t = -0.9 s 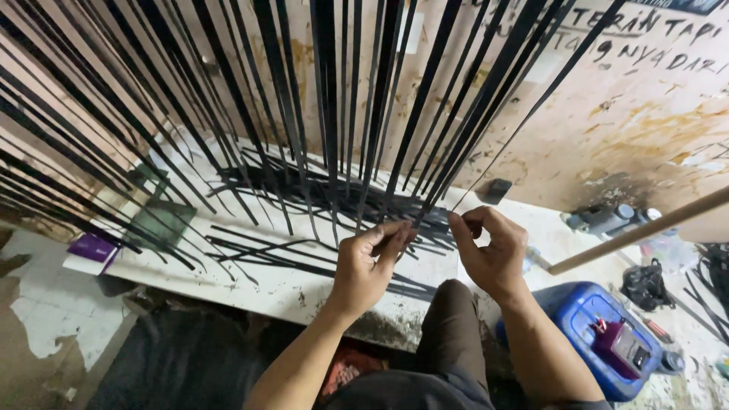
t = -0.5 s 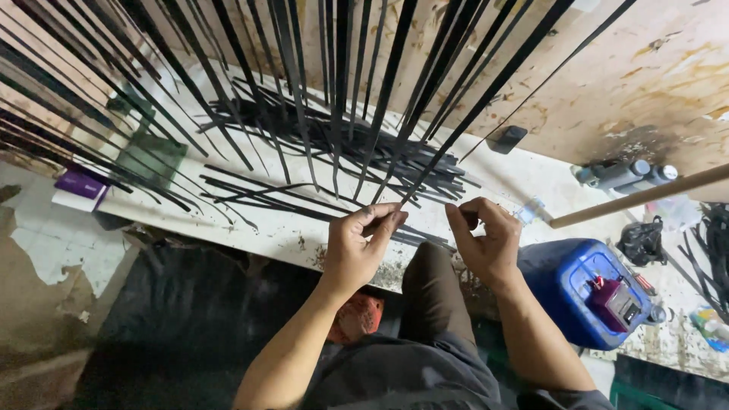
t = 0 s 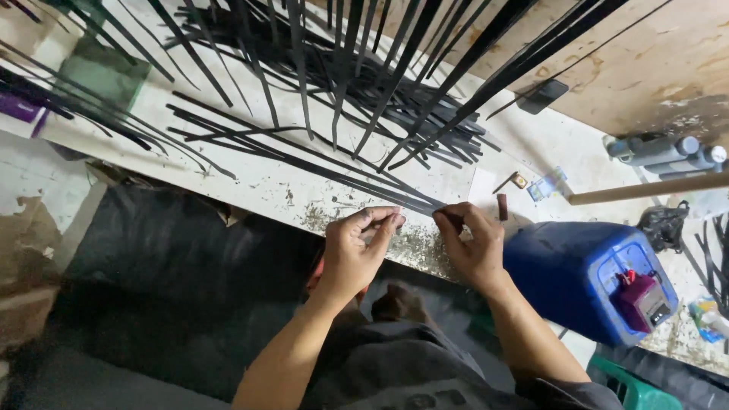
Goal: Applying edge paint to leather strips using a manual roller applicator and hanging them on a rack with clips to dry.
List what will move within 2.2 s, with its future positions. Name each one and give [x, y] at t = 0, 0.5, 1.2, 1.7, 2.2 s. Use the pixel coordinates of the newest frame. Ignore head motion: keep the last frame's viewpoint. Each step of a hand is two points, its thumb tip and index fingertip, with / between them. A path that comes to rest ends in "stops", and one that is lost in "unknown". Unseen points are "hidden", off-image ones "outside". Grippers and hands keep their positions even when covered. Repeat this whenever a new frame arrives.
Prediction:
left hand: [399, 219]/[400, 213] [410, 239]/[411, 241] [458, 293]/[458, 291] [451, 301]/[453, 295] [441, 264]/[444, 255]
right hand: [434, 209]/[440, 220] [422, 234]/[424, 236] [462, 285]/[464, 287] [461, 272]/[462, 267] [441, 226]/[441, 220]

